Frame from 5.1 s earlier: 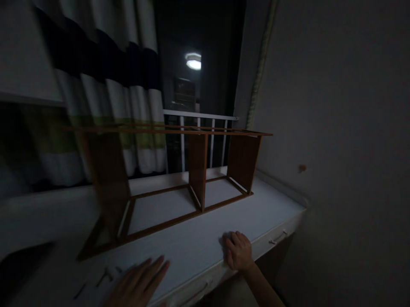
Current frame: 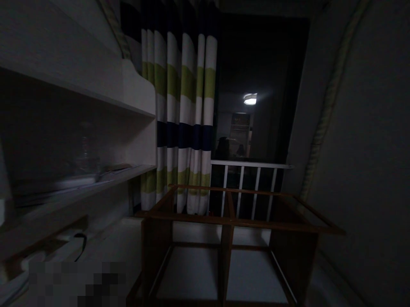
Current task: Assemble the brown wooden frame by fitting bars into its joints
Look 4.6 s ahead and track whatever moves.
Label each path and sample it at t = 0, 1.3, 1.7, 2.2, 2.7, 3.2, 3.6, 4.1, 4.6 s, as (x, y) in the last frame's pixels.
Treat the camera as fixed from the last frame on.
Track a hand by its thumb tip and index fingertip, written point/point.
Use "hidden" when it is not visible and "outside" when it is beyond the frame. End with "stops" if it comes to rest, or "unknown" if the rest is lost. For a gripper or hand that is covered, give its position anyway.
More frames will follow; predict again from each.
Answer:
brown wooden ladder-like side frame: (230, 206) (232, 206) (234, 206) (234, 200) (257, 178) (311, 118) (302, 119) (259, 182) (240, 202)

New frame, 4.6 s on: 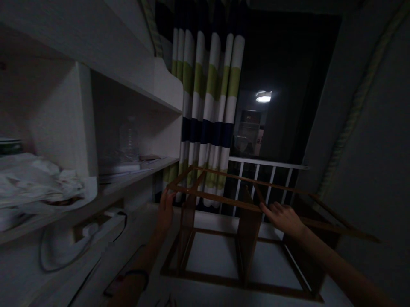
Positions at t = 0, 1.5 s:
brown wooden ladder-like side frame: (259, 195) (249, 198)
left hand: (170, 195)/(172, 189) (173, 199)/(165, 194)
right hand: (273, 211)/(261, 206) (263, 210)/(251, 201)

